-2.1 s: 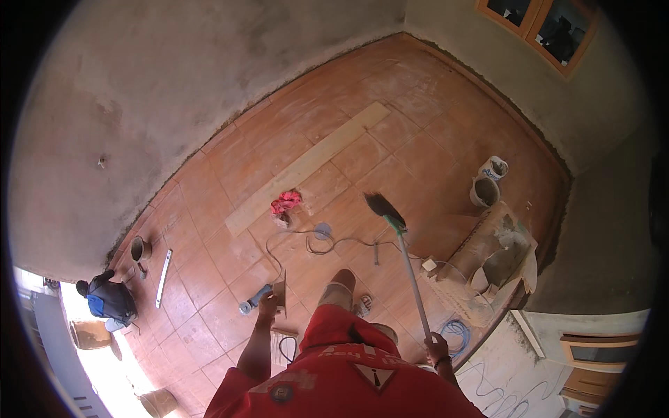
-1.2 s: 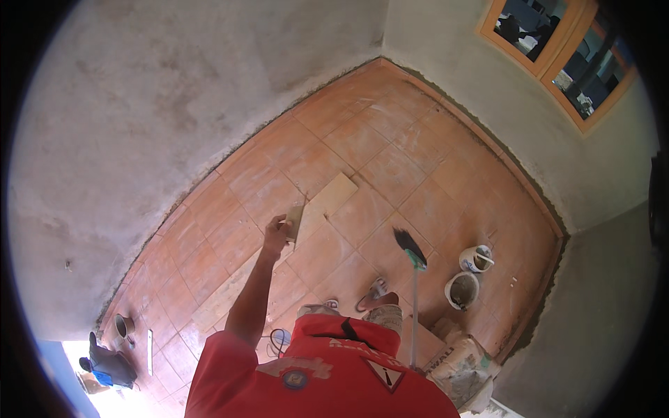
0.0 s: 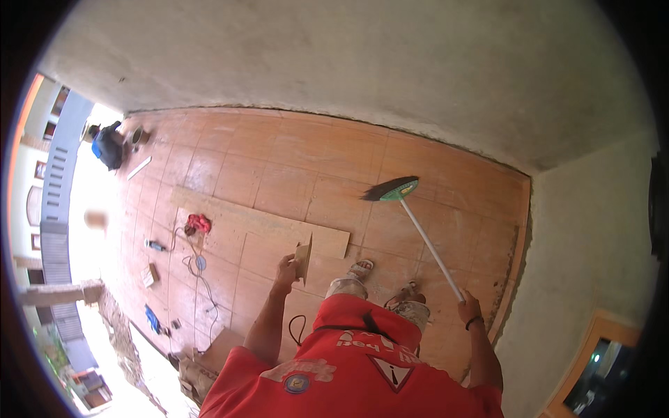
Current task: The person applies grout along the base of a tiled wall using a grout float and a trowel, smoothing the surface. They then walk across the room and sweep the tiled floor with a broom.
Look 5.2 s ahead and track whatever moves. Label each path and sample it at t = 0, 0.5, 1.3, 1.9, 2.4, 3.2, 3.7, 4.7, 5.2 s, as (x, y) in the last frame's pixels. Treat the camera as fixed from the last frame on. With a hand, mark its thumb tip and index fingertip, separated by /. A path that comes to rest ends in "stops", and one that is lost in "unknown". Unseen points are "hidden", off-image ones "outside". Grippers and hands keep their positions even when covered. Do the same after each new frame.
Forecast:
green broom with black bristles and white handle: (416, 223) (402, 153) (405, 166) (462, 258) (457, 212) (481, 187) (520, 233) (537, 211) (528, 256)
flat metal trowel: (302, 260) (343, 363) (370, 342) (326, 352) (313, 341) (367, 306) (373, 301) (383, 289) (379, 297)
left hand: (297, 262)/(296, 258) (340, 364)/(337, 364) (365, 349)/(363, 347) (323, 353)/(323, 353) (307, 346)/(304, 342) (363, 308)/(358, 306) (370, 302)/(365, 300) (380, 290)/(376, 287) (377, 297)/(372, 294)
right hand: (463, 301)/(464, 289) (445, 180)/(439, 176) (458, 203)/(451, 198) (512, 289)/(509, 284) (482, 259)/(480, 252) (510, 226)/(506, 221) (554, 280)/(551, 274) (554, 259)/(552, 253) (546, 297)/(543, 293)

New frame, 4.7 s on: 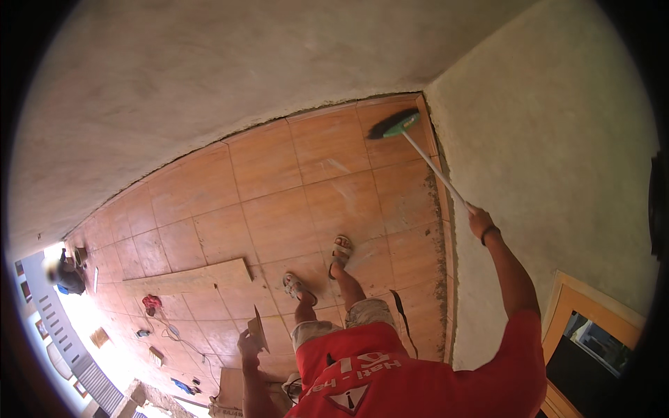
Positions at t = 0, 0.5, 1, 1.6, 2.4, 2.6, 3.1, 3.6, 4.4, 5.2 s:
green broom with black bristles and white handle: (421, 153) (433, 215) (428, 230) (393, 183) (422, 205) (434, 271) (434, 277) (435, 322) (424, 162) (357, 202)
flat metal trowel: (257, 330) (258, 337) (246, 327) (252, 323) (250, 324) (233, 329) (250, 315) (238, 310) (245, 322) (250, 319)
left hand: (251, 334)/(251, 330) (253, 341)/(252, 336) (244, 330)/(242, 325) (250, 324)/(247, 319) (247, 324)/(246, 319) (230, 332)/(229, 327) (248, 317)/(247, 311) (235, 312)/(233, 307) (243, 325)/(240, 319) (246, 322)/(243, 316)
right hand: (471, 213)/(467, 202) (475, 263)/(471, 255) (454, 278)/(452, 278) (437, 245)/(437, 235) (456, 268)/(456, 258) (448, 319)/(449, 311) (465, 343)/(466, 332) (446, 355)/(444, 358) (450, 216)/(450, 212) (408, 267)/(406, 254)

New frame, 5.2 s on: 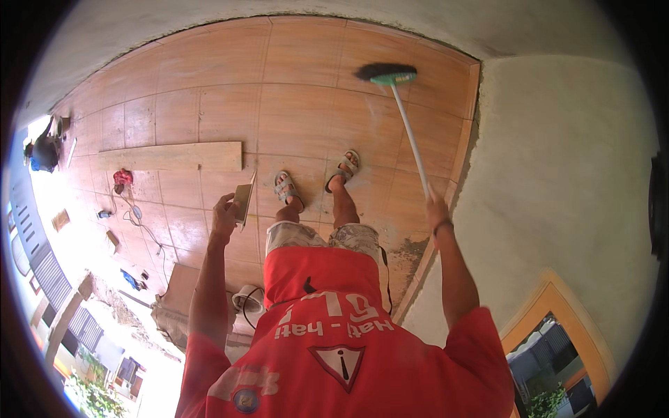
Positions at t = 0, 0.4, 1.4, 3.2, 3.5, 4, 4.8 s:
green broom with black bristles and white handle: (403, 116) (358, 157) (264, 142) (260, 229) (323, 278) (288, 274) (348, 240)
flat metal trowel: (243, 202) (211, 238) (186, 274) (191, 296) (193, 303) (203, 295) (210, 279)
left hand: (238, 204)/(235, 197) (206, 240)/(205, 234) (186, 278)/(185, 271) (187, 300)/(187, 294) (189, 306)/(189, 300) (200, 298)/(199, 292) (207, 279)/(206, 273)
right hand: (429, 199)/(430, 186) (378, 234)/(381, 224) (292, 189)/(293, 178) (300, 279)/(300, 267) (342, 324)/(345, 313) (323, 309)/(322, 297) (351, 278)/(351, 273)

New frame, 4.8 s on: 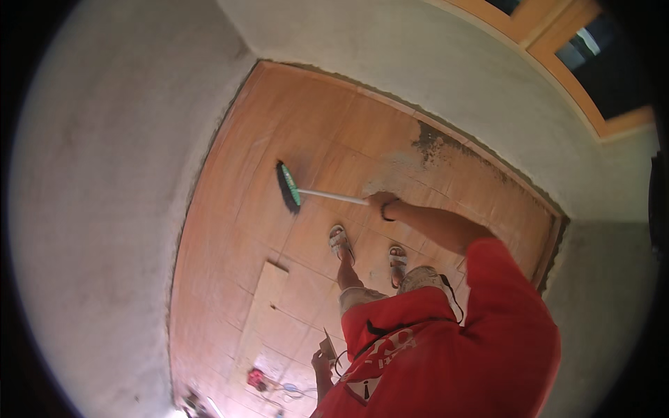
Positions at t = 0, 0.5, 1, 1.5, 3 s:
green broom with black bristles and white handle: (319, 193) (385, 205) (412, 237) (485, 276) (509, 366)
flat metal trowel: (329, 350) (228, 276) (276, 235) (344, 216) (572, 315)
left hand: (325, 352)/(323, 349) (221, 278)/(220, 273) (272, 233)/(271, 227) (347, 211)/(342, 203) (575, 309)/(578, 311)
right hand: (369, 204)/(370, 203) (423, 246)/(419, 237) (416, 314)/(417, 303) (441, 336)/(444, 331) (496, 362)/(494, 360)

